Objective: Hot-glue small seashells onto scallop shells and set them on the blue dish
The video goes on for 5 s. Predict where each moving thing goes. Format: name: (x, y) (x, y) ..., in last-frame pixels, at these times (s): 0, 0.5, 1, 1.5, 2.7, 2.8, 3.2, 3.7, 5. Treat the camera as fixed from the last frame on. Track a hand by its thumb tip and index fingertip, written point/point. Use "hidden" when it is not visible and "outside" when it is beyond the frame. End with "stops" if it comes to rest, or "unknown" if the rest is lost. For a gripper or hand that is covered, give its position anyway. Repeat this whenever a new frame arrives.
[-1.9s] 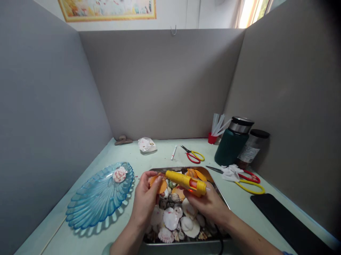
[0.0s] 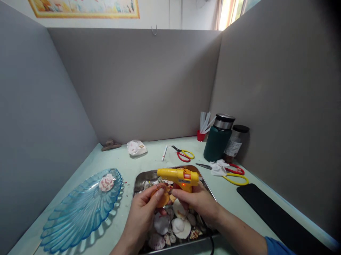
orange scallop shell: (161, 198) (161, 197) (161, 198) (162, 198) (156, 194) (154, 194) (153, 196) (152, 195) (105, 182)
left hand: (164, 189)/(167, 185) (165, 189)/(167, 186) (165, 189)/(167, 185) (165, 189)/(168, 183) (163, 187)/(164, 185) (163, 187)/(163, 187) (160, 184)/(160, 190) (160, 186)/(159, 187) (112, 183)/(104, 173)
right hand: (172, 190)/(173, 192) (171, 191)/(172, 190) (172, 191)/(174, 192) (172, 191)/(175, 195) (173, 183)/(175, 186) (174, 183)/(175, 185) (173, 184)/(174, 185) (173, 183)/(174, 184) (173, 183)/(174, 182)

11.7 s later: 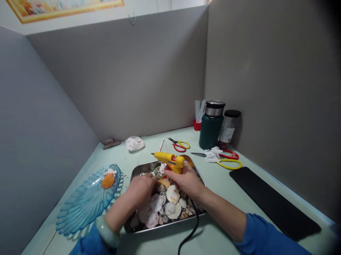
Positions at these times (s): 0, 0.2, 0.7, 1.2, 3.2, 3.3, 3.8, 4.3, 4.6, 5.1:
left hand: (152, 186)/(155, 185) (145, 183)/(148, 183) (150, 172)/(153, 172) (150, 184)/(152, 181) unknown

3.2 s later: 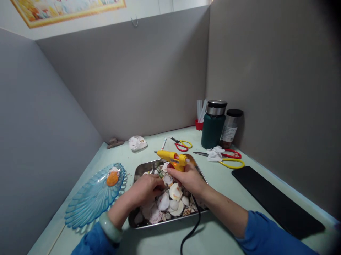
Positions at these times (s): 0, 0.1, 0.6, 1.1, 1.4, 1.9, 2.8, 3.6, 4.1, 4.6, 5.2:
yellow hot glue gun: (176, 159) (176, 159) (176, 160) (176, 160) (175, 159) (172, 163) (177, 158) (174, 160) (172, 162) (168, 171) (168, 172)
small slender spiral shell: hidden hidden hidden hidden hidden hidden hidden (164, 176) (161, 174) (143, 167) (143, 166)
right hand: (169, 169)/(168, 169) (169, 169)/(168, 169) (168, 169)/(168, 168) (168, 169)/(167, 168) (167, 169)/(168, 168) (165, 175)/(165, 170) (167, 169)/(168, 165) (166, 172)/(167, 168) (164, 174)/(164, 168) (163, 180)/(163, 175) (163, 182)/(164, 179)

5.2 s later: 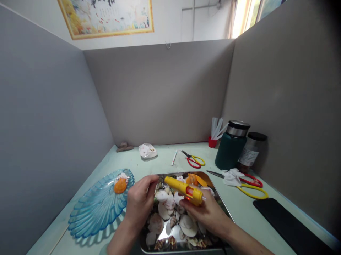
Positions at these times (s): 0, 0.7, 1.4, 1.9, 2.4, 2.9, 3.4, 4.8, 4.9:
yellow hot glue gun: (186, 190) (187, 190) (180, 202) (179, 204) (179, 203) (178, 207) (179, 204) stops
right hand: (182, 200)/(181, 196) (182, 199)/(181, 192) (185, 206)/(177, 197) (184, 207)/(177, 196) (190, 205)/(179, 194) (187, 208)/(178, 196) (190, 205)/(179, 194) stops

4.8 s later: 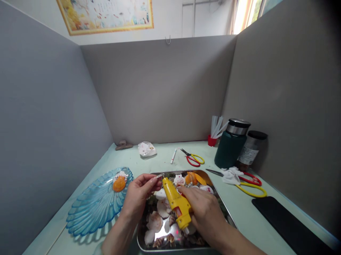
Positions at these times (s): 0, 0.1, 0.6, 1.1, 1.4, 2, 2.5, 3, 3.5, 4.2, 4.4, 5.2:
small slender spiral shell: (159, 176) (160, 176) (159, 177) (160, 177) (158, 176) (152, 173) (153, 173) (160, 177) (162, 179) (167, 182) stops
small brown speckled shell: hidden hidden hidden hidden hidden hidden (162, 205) (167, 184) (169, 182) (170, 179) (170, 180) (168, 178)
left hand: (158, 177)/(156, 178) (158, 177)/(156, 178) (158, 178)/(157, 179) (158, 179)/(157, 179) (157, 177)/(156, 178) (150, 174)/(149, 174) (151, 175)/(150, 175) (159, 178)/(157, 179) (160, 180)/(159, 181) (168, 184)/(166, 185) (167, 184)/(167, 186) (164, 182)/(164, 184)
right hand: (189, 204)/(178, 191) (190, 204)/(179, 191) (187, 206)/(177, 195) (186, 206)/(177, 194) (192, 205)/(181, 191) (180, 198)/(179, 193) (164, 210)/(164, 209) (167, 188)/(166, 184) (170, 184)/(169, 182) (169, 182)/(172, 182) (167, 183)/(172, 182) (172, 181)/(174, 184)

